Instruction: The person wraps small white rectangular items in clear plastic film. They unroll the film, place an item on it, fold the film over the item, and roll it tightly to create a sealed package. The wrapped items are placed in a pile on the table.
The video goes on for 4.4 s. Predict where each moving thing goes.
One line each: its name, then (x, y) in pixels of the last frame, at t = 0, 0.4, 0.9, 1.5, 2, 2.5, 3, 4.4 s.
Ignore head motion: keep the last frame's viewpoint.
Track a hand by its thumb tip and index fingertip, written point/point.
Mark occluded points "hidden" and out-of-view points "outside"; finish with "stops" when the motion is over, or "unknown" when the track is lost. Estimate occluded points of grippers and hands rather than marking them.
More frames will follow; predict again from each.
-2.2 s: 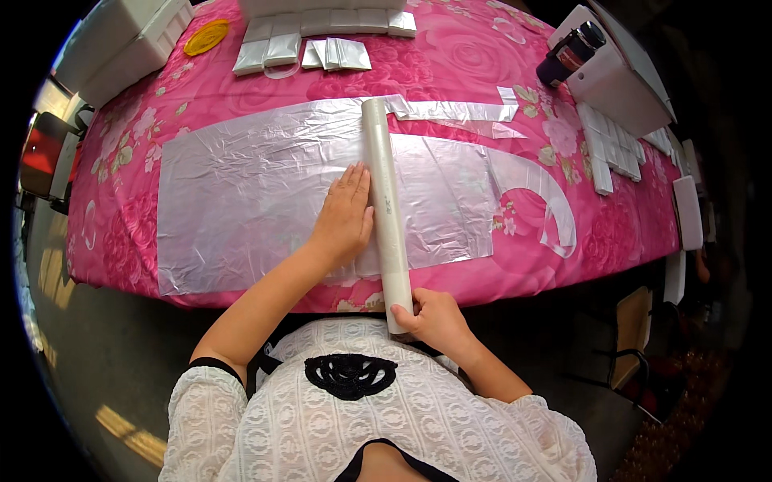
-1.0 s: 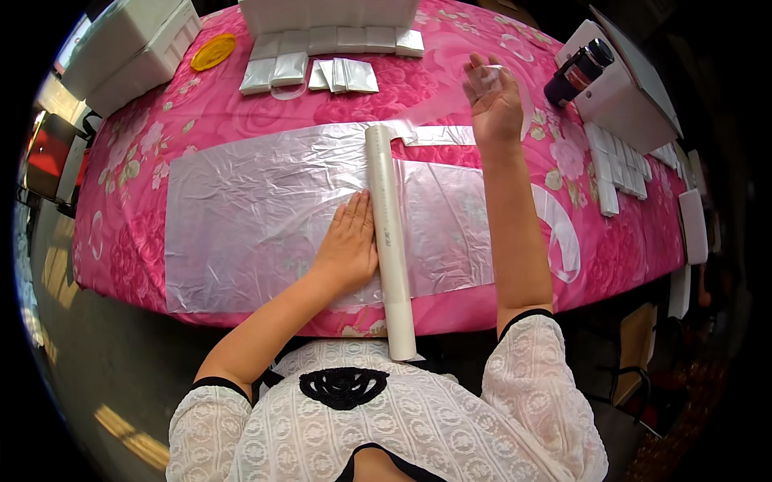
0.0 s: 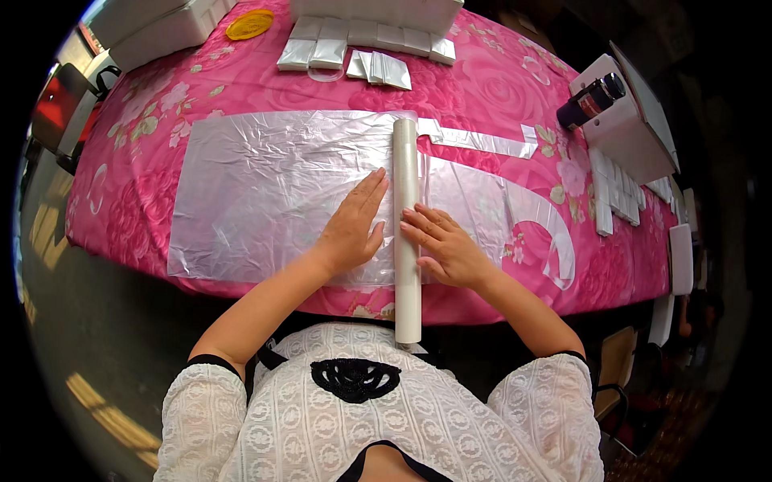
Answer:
white plastic tube: (407, 227) (297, 210) (213, 209) (227, 198) (330, 183) (324, 266) (318, 266) (369, 222)
translucent plastic apron: (293, 195) (275, 198) (220, 197) (235, 164) (343, 150) (338, 243) (332, 248) (373, 228)
left hand: (376, 226)/(385, 180) (222, 242)/(211, 206) (221, 302)/(199, 276) (211, 316)/(261, 290) (294, 249)/(309, 245) (284, 329)/(304, 333) (269, 325)/(304, 333) (339, 280)/(357, 245)
right hand: (414, 261)/(403, 228) (254, 339)/(235, 315) (208, 258)/(197, 220) (203, 178)/(213, 167) (293, 211)/(307, 184) (421, 154)/(420, 152) (381, 177)/(379, 184) (408, 149)/(408, 153)

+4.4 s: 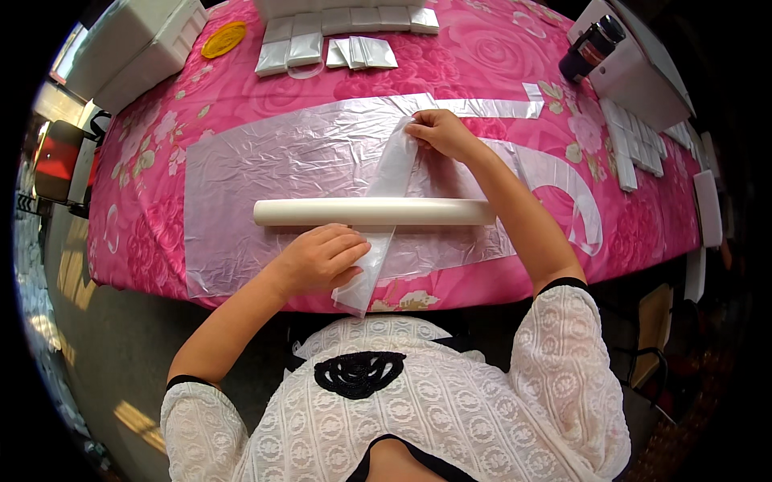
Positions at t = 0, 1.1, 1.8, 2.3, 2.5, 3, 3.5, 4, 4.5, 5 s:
white plastic tube: (375, 212) (425, 197) (379, 128) stops
translucent plastic apron: (382, 217) (383, 220) (386, 224) (387, 224) (392, 217) (385, 186) (384, 186) (387, 227) (380, 202) (389, 203)
left hand: (353, 276)/(366, 238) (362, 310)/(394, 272) (380, 314)/(405, 297) (369, 276)/(384, 245) (369, 244)/(369, 218) (387, 263)/(383, 219) (372, 239)/(376, 228) (377, 281)/(381, 253) (366, 213)/(349, 183) (411, 242)/(381, 181)
right hand: (406, 129)/(408, 134) (460, 219)/(454, 187) (413, 171)/(388, 149) (408, 255)/(394, 245) (403, 231)/(402, 229) (401, 219)/(409, 199) (414, 211)/(391, 195) (412, 246)/(398, 240) (394, 201)/(405, 214) (394, 210)/(411, 219)

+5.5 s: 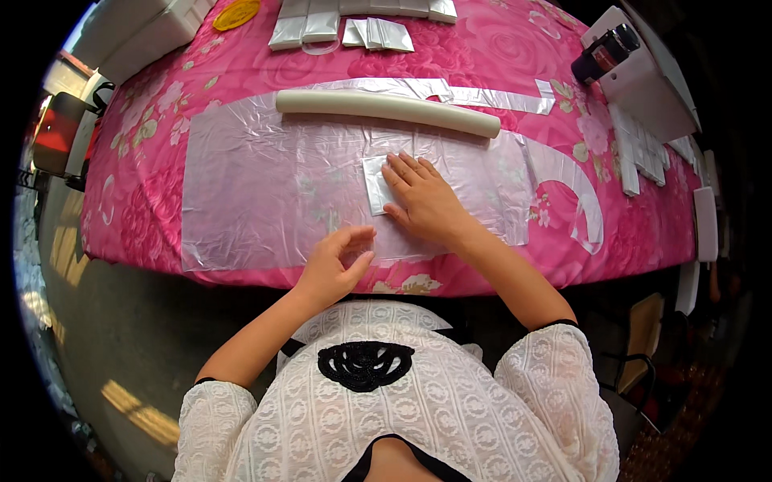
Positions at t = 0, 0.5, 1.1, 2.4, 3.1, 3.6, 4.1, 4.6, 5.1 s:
white plastic tube: (390, 107) (390, 107) (390, 107) (390, 107) (390, 107) (390, 107) (390, 107) (400, 187) (414, 192)
translucent plastic apron: (382, 184) (320, 281) (376, 284) (376, 273) (394, 75) (416, 42) stops
translucent plastic apron: (347, 181) (347, 181) (347, 181) (347, 181) (347, 181) (347, 181) (347, 181) (347, 181) (427, 177)
left hand: (370, 258)/(366, 226) (327, 295)/(331, 291) (368, 291)/(370, 285) (367, 267)/(371, 256) (327, 229)/(323, 193) (320, 234)/(315, 199) (331, 195)/(329, 159) (416, 228)/(414, 168) (436, 227)/(434, 180)
right hand: (388, 207)/(390, 169) (333, 309)/(323, 259) (387, 272)/(374, 264) (386, 263)/(380, 251) (420, 72)/(420, 72) (418, 53)/(423, 56) (416, 90)/(423, 74) (465, 212)/(467, 181) (579, 191)/(582, 191)

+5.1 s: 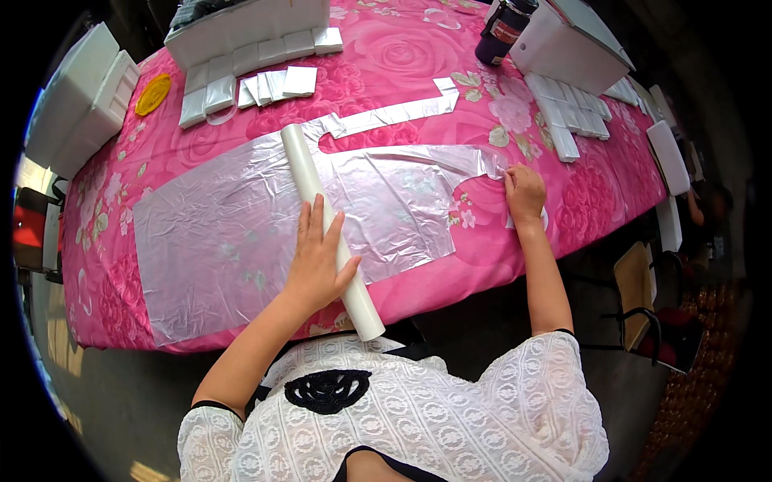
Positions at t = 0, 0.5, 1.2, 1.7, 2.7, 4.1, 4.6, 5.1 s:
translucent plastic apron: (344, 211) (293, 223) (286, 232) (288, 233) (258, 236) (255, 235) (246, 237) (215, 241)
left hand: (356, 259)/(341, 216) (309, 243)/(319, 236) (305, 276)/(304, 269) (289, 261)/(290, 267) (196, 260)/(189, 238) (329, 258)/(313, 215) (333, 259)/(317, 217) (254, 261)/(224, 237)
right hand: (508, 176)/(512, 174) (333, 299)/(325, 255) (310, 301)/(314, 273) (479, 185)/(476, 179) (358, 324)/(383, 315) (458, 78)/(442, 74) (233, 137)/(239, 120) (191, 266)/(180, 198)

